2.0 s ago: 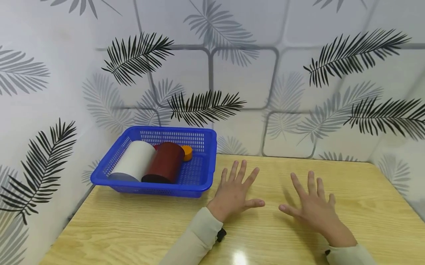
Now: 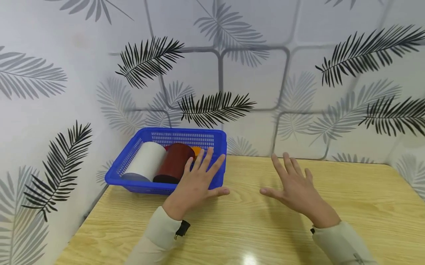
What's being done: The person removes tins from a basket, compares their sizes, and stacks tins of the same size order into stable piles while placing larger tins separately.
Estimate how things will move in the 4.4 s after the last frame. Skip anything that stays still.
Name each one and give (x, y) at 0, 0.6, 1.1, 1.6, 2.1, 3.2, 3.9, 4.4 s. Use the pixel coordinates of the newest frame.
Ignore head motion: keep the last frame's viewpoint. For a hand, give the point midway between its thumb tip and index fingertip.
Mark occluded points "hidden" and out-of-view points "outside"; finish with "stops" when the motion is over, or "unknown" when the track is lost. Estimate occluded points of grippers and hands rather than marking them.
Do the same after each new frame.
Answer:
left hand: (226, 169) (203, 166) (183, 164) (161, 163) (139, 159) (132, 162) unknown
right hand: (263, 168) (254, 160) (248, 157) (248, 154) (244, 152) (215, 136) (191, 123) (187, 119)

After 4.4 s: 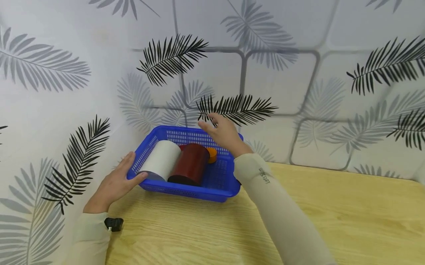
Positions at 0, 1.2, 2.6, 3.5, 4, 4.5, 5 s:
large dark red tin: (190, 164) (188, 165) (185, 160) (202, 142) (227, 147) (262, 159) (298, 163)
right hand: (205, 120) (197, 148) (192, 142) (208, 118) (227, 126) (262, 141) (294, 148)

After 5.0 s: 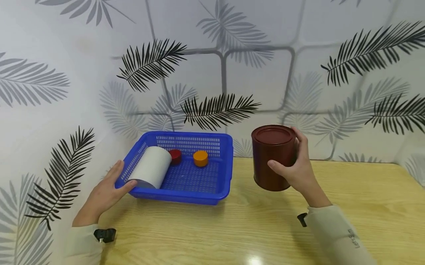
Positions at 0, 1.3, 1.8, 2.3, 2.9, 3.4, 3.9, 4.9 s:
large dark red tin: (274, 158) (310, 162) stops
right hand: (277, 143) (312, 147) (314, 150) (314, 152) (326, 140) (307, 123) (260, 120) (198, 118)

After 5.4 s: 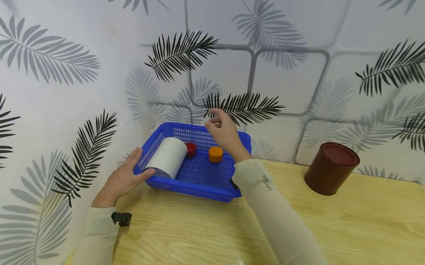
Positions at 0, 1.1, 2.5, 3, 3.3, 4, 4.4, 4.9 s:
large white tin: (167, 158) (167, 159) (164, 156) (163, 155) (165, 152) (220, 116) (260, 129) (323, 164)
right hand: (208, 118) (185, 147) (175, 143) (171, 139) (172, 136) (233, 102) (269, 114) (325, 150)

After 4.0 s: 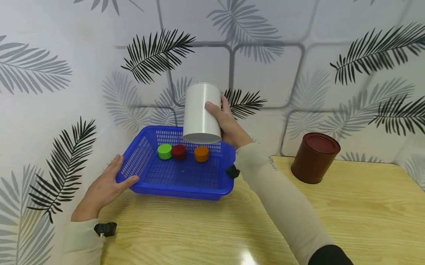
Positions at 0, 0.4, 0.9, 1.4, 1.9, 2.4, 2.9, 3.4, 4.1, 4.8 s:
large white tin: (202, 113) (241, 124) (302, 154) (326, 175) (330, 184) (331, 191) (334, 195) stops
right hand: (215, 99) (250, 109) (305, 141) (328, 164) (332, 176) (332, 185) (336, 188) (339, 187) (332, 163) (271, 144)

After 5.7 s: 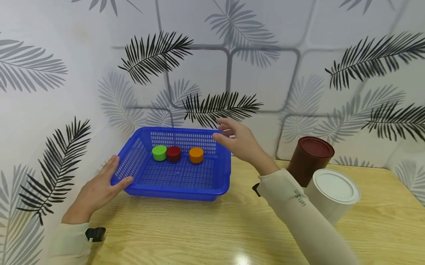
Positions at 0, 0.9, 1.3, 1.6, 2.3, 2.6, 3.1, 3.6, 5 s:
small orange tin: (196, 155) (196, 155) (196, 155) (196, 156) (192, 159) (190, 162) (177, 159) (172, 140) (219, 133)
right hand: (215, 128) (186, 127) (194, 140) (197, 145) (196, 154) (192, 158) (178, 158) (174, 139) (217, 132)

